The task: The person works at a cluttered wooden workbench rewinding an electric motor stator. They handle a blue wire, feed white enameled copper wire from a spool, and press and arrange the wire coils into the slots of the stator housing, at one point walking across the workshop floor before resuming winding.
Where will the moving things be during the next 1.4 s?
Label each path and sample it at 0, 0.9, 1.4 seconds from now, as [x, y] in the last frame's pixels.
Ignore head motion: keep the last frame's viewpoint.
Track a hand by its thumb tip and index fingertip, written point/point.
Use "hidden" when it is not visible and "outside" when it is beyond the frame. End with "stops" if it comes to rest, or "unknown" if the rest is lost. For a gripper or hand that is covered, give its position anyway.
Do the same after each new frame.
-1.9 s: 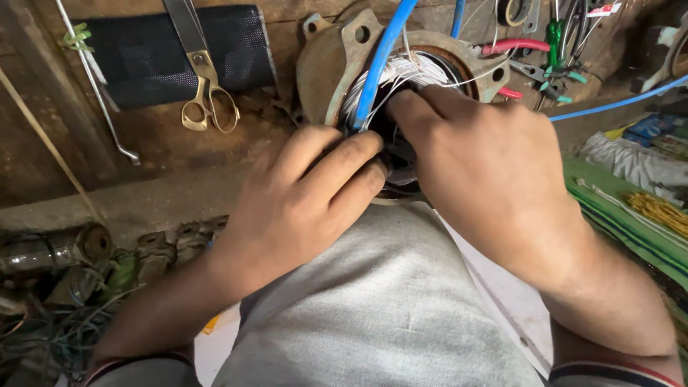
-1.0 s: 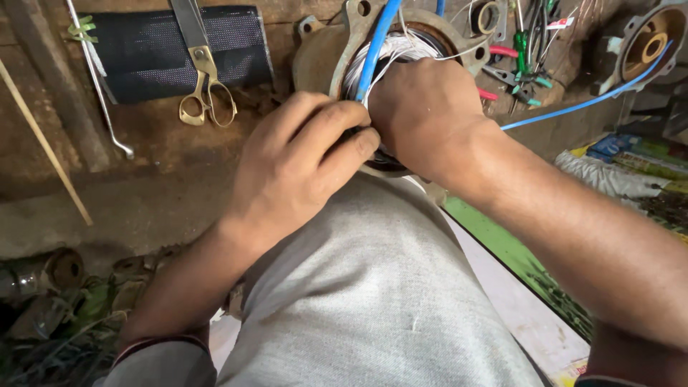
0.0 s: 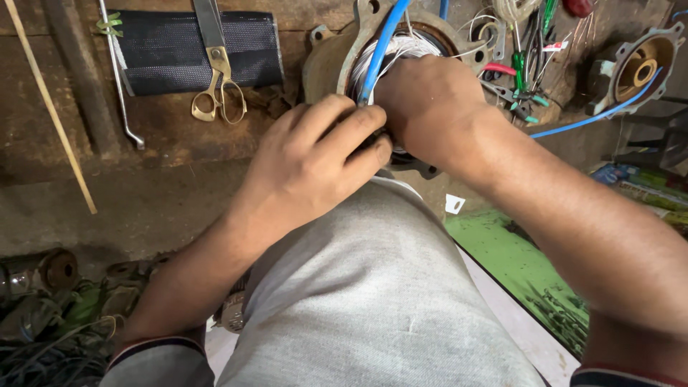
left hand: [365, 155]/[378, 140] [385, 155]/[378, 133] [384, 154]/[377, 134]

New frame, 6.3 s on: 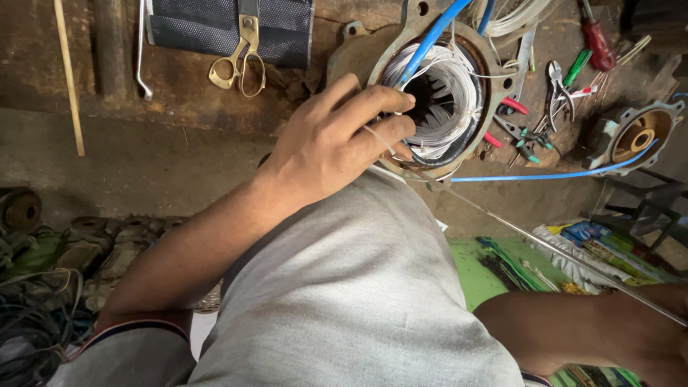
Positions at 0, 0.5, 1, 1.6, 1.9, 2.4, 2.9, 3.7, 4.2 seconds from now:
long green-handled screwdriver: hidden hidden [579, 289] [607, 240] [621, 214] [654, 156] [584, 110] [523, 70] [523, 70]
piece of white binding wire: [382, 142] [381, 141] [382, 143] [391, 140] [394, 158] [394, 143] [394, 126] [434, 171] [445, 169]
left hand: [396, 134]/[404, 123] [394, 135]/[405, 122] [395, 137]/[405, 123] [399, 140]/[408, 121] [402, 151]/[414, 128] [401, 132]/[406, 116] [387, 169]/[393, 123] [435, 243]/[467, 132] [403, 167]/[416, 141]

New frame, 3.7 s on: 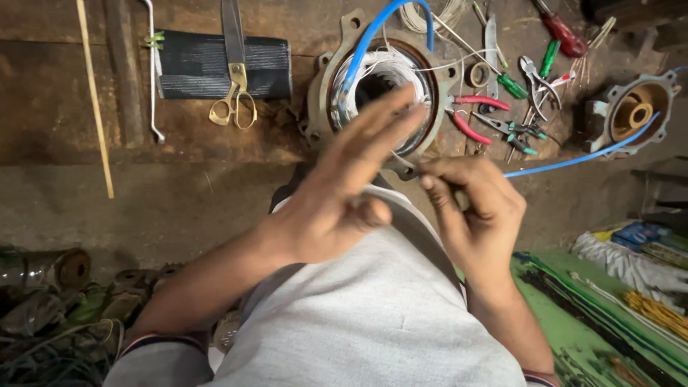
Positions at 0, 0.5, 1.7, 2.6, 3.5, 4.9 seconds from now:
piece of white binding wire: [402, 160] [406, 153] hidden [380, 140] [342, 164] [397, 185]
left hand: [388, 209]/[403, 109] [371, 159]/[372, 130] [364, 167]/[361, 156] [363, 161]/[364, 149] [323, 170]/[323, 169] [358, 155]/[364, 149]
right hand: [423, 178]/[431, 169] [458, 170]/[460, 167] [400, 123]/[396, 115] [397, 130]/[400, 126] [442, 170]/[471, 160] [446, 193]/[447, 181]

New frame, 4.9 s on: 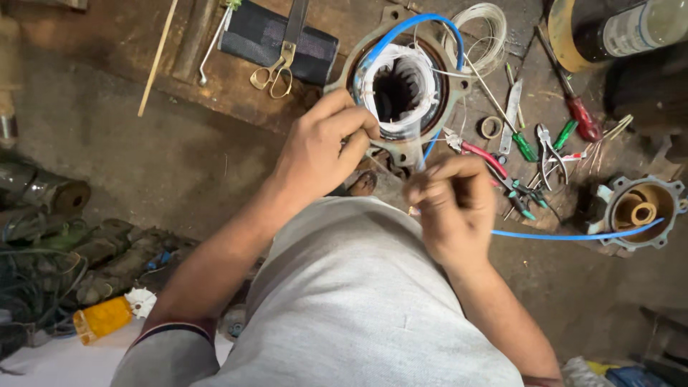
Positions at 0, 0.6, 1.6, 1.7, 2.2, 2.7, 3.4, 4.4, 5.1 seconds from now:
piece of white binding wire: [387, 167] [393, 142] [385, 154] [387, 159] [382, 163] [382, 157] [395, 136] [366, 149] [368, 137]
left hand: [362, 132]/[369, 128] [357, 121]/[367, 112] [351, 144]/[363, 133] [351, 144]/[363, 134] [352, 151]/[364, 133] [353, 155]/[368, 132] [386, 150]/[380, 136] [374, 126]/[389, 102] [387, 112]/[366, 89]
right hand: [428, 184]/[433, 174] [446, 131]/[444, 130] [415, 113]/[416, 114] [418, 122]/[418, 124] [416, 127]/[417, 125] [414, 121]/[411, 120] [402, 112]/[399, 104] [343, 169]/[365, 177] [327, 216]/[335, 200]

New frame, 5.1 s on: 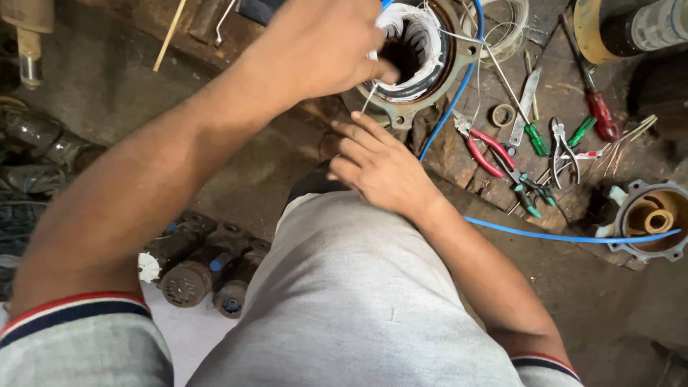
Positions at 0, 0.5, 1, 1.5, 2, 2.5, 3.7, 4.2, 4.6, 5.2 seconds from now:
piece of white binding wire: [369, 99] [376, 114] [386, 114] [426, 71] [424, 49] [372, 129] [365, 117] [367, 76] [368, 76] [365, 115]
right hand: [320, 175]/[329, 159] [322, 160]/[346, 165] [388, 132]/[384, 134] [418, 102]/[410, 82] [422, 102]/[422, 81] [384, 219]/[399, 228] [367, 176]/[382, 160] [426, 126]/[415, 128] [477, 98]/[465, 114] [483, 158]/[473, 158]

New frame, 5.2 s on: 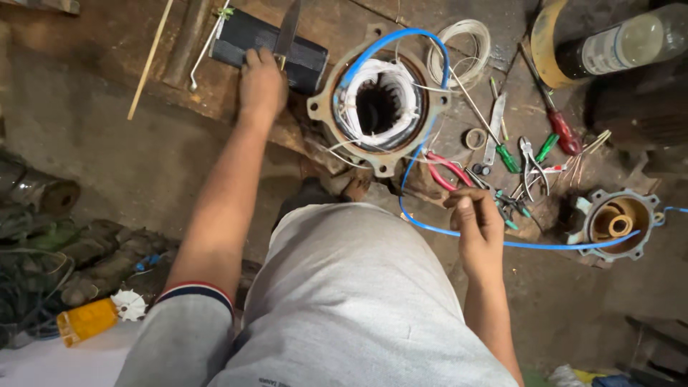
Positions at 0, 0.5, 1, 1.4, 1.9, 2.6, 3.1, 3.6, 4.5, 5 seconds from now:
brass-handled scissors: [281, 56] [260, 153] [422, 225] [462, 211] [453, 209] [433, 170] [442, 168] [476, 177] [472, 154] [472, 154]
piece of white binding wire: [349, 156] [349, 156] [349, 156] [359, 149] [349, 151] [340, 177] [368, 188] [408, 197] [421, 187] hidden
left hand: [298, 51]/[270, 20] [262, 151]/[281, 140] [408, 241]/[409, 210] [370, 158]/[348, 127] [339, 134]/[334, 140] [355, 161]/[352, 167] [360, 192]/[334, 168] [388, 194]/[385, 193] [381, 42]/[383, 20] [428, 70]/[438, 53]
right hand: [461, 189]/[452, 188] [440, 222]/[429, 216] [423, 273]/[424, 251] [443, 244]/[460, 234] [437, 236]/[465, 230] [455, 200]/[463, 187] [458, 199]/[470, 187] [473, 182]/[481, 167] [435, 215]/[429, 209] [413, 125]/[440, 103]

